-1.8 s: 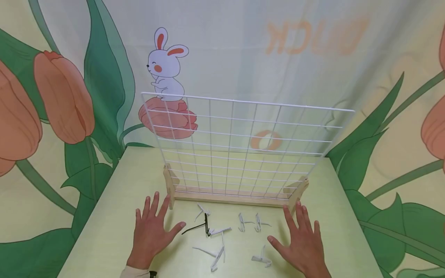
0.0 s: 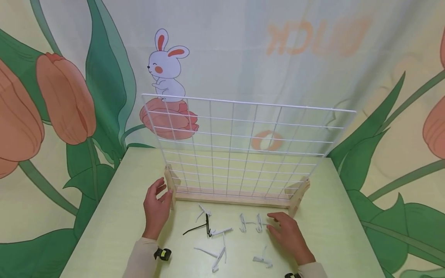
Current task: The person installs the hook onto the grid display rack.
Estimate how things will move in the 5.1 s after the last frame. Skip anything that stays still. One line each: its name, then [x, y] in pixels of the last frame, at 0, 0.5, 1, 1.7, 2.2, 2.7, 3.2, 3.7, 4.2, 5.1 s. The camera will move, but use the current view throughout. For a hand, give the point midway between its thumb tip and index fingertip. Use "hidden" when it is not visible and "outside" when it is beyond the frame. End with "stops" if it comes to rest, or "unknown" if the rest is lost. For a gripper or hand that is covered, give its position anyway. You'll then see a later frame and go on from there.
white metal hook: [260, 223] [259, 223] [259, 223] [264, 221] [263, 218] [262, 208] [270, 191] [281, 175] [298, 157] [299, 153]
right hand: [264, 214] [260, 217] [260, 218] [261, 214] [259, 209] [261, 200] [271, 187] [281, 176] [296, 159] [295, 153]

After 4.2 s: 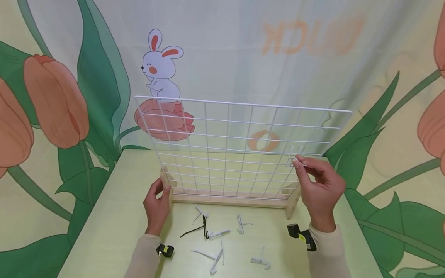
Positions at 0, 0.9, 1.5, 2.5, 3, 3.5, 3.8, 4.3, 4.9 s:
right hand: [292, 160] [291, 154] [288, 163] [271, 199] [268, 213] [262, 226] [259, 235] [254, 245] [253, 250]

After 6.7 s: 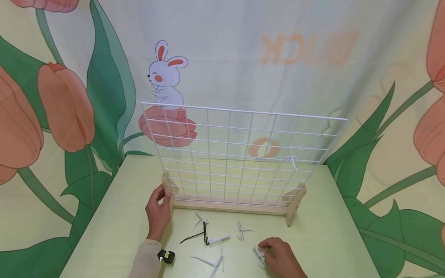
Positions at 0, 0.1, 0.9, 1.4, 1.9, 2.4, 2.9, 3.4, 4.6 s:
white metal hook: [260, 256] [260, 256] [259, 257] [256, 253] [254, 249] [256, 239] [255, 226] [257, 208] [259, 164]
right hand: [259, 240] [260, 242] [258, 249] [255, 242] [255, 236] [253, 230] [252, 217] [257, 203] [259, 162]

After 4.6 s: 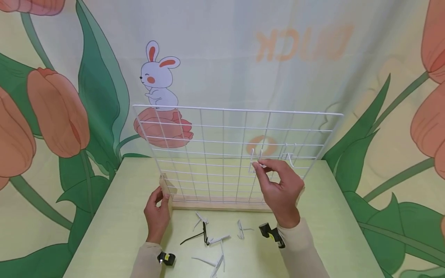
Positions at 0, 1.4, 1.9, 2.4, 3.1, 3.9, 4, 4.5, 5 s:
right hand: [254, 161] [247, 158] [250, 166] [249, 185] [249, 208] [245, 221] [245, 222] stops

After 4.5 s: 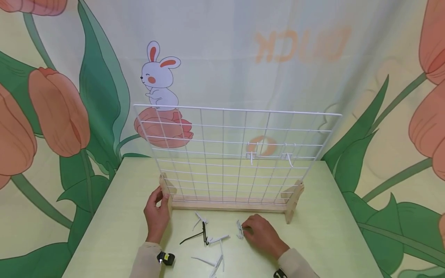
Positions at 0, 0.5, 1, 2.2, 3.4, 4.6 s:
white metal hook: [241, 229] [241, 230] [241, 230] [238, 219] [233, 197] [215, 156]
right hand: [242, 223] [241, 223] [243, 221] [237, 213] [230, 196] [212, 159]

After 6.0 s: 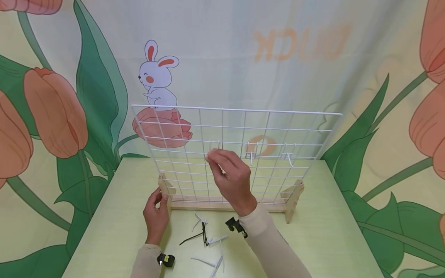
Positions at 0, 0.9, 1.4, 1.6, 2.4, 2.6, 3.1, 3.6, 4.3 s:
white metal hook: [218, 239] [218, 239] [218, 239] [218, 239] [218, 239] [218, 240] [220, 243] [224, 246] [227, 243]
right hand: [208, 156] [216, 171] [219, 192] [221, 201] [223, 226] [224, 228] [224, 229] [227, 230] [230, 228]

